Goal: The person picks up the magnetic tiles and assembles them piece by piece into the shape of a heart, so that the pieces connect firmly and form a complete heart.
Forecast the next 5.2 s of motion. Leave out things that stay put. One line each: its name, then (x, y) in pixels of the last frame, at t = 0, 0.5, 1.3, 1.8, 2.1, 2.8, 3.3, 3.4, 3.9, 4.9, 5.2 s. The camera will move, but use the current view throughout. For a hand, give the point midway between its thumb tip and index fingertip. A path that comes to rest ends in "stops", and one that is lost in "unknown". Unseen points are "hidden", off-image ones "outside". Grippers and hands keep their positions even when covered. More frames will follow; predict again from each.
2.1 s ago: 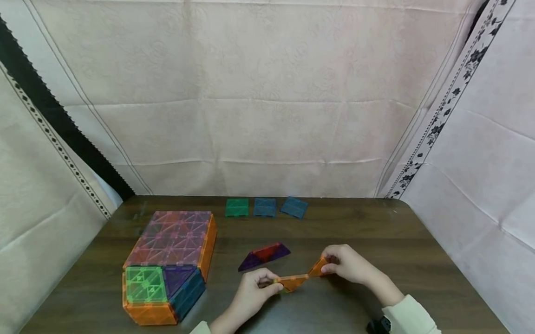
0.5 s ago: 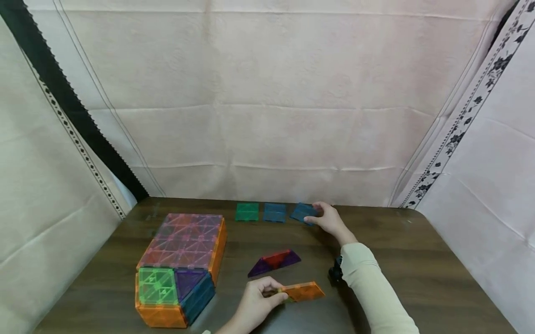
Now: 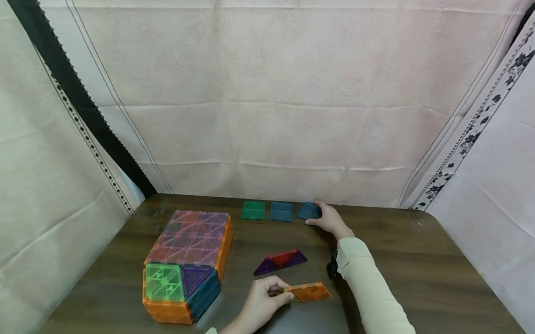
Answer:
orange triangle tile: (321, 292) (321, 293) (321, 291) (322, 299) (321, 301) (320, 299) (319, 297) (318, 297) (319, 297) (331, 302) (331, 302)
purple and red tile trapezoid: (282, 261) (282, 261) (282, 261) (282, 261) (282, 261) (282, 260) (284, 259) (287, 260) (295, 262) (307, 265) (307, 265)
blue square tile: (310, 212) (313, 219) (335, 261) (329, 278) (327, 280) (325, 278) (322, 275) (322, 275) (322, 276) (335, 281) (335, 281)
left hand: (292, 292) (292, 292) (291, 292) (291, 294) (289, 289) (273, 255) (282, 259) (285, 260) (294, 261) (284, 217) (285, 220)
right hand: (309, 211) (314, 217) (330, 259) (323, 277) (322, 279) (320, 276) (317, 274) (317, 274) (317, 275) (331, 279) (331, 279)

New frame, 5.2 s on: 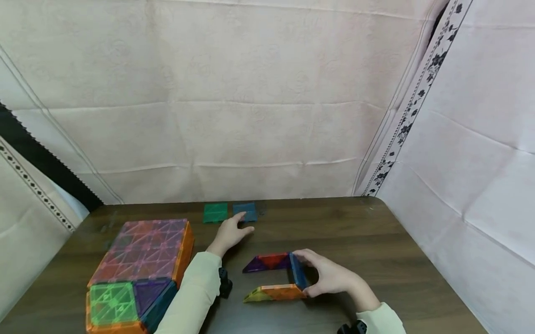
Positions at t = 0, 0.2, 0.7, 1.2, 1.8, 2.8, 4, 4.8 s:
blue square tile: (246, 212) (247, 220) (250, 229) (250, 232) (261, 234) (276, 269) stops
left hand: (248, 220) (249, 226) (249, 227) (248, 230) (259, 235) (275, 260) (213, 211) (221, 216)

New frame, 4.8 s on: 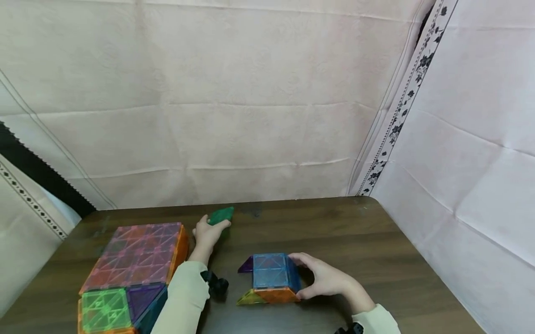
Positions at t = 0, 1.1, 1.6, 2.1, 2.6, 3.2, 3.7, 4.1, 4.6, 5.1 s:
purple and red tile trapezoid: hidden hidden hidden hidden hidden (263, 254) (261, 258) (261, 263) (254, 261) (250, 259)
blue square tile: (271, 271) (271, 271) (271, 271) (269, 275) (266, 270) (265, 274) (267, 282) (267, 289) (262, 285) (261, 279)
green square tile: (221, 217) (241, 277) (242, 282) (241, 283) (237, 275) (236, 278) (237, 280) (236, 283) (230, 282) (230, 286)
left hand: (216, 218) (238, 274) (244, 278) (246, 278) (244, 273) (243, 276) (242, 266) (241, 270) (231, 266) (114, 249)
right hand: (290, 273) (290, 274) (289, 274) (287, 275) (285, 267) (281, 269) (279, 264) (279, 266) (276, 261) (261, 268)

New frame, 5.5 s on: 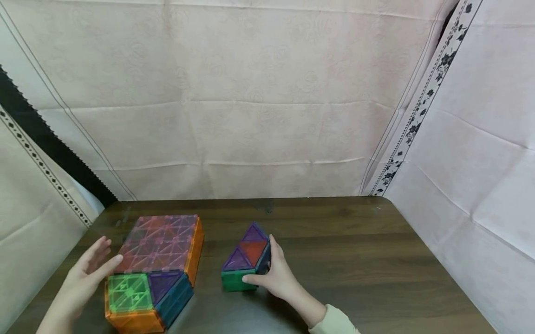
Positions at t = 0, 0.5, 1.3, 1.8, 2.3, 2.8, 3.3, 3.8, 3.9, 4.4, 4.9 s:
purple and red tile trapezoid: (250, 250) (229, 245) (208, 240) (214, 237) (236, 223) (243, 217) (243, 217) (242, 217) (243, 217) (237, 214) (228, 220)
blue square tile: (263, 262) (243, 253) (225, 244) (230, 240) hidden hidden hidden hidden hidden hidden hidden
green square tile: (237, 281) (218, 276) (205, 274) (213, 269) (248, 250) (260, 230) (260, 230) (259, 230) (260, 229) (259, 217) hidden
large multicolored magnetic tile assembly: (155, 264) (155, 264) (156, 264) (163, 263) (199, 262) (218, 262) (218, 262) (218, 262) (219, 261) (237, 258) (254, 257)
left hand: (108, 244) (120, 253) (122, 253) (130, 253) (163, 269) (186, 278) (164, 237) (180, 239) (181, 241) (197, 257) (226, 278)
right hand: (257, 253) (236, 246) (219, 242) (224, 247) (251, 232) (261, 222) (268, 259) (261, 279) (263, 277) (281, 247) (284, 224)

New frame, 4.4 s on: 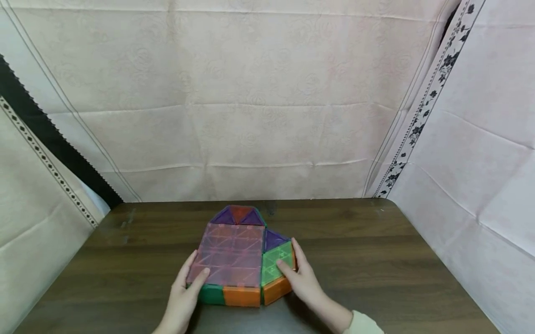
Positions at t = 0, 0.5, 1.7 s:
large multicolored magnetic tile assembly: (239, 259) (256, 258) hidden
left hand: (200, 258) (228, 278) unknown
right hand: (283, 248) (286, 226) unknown

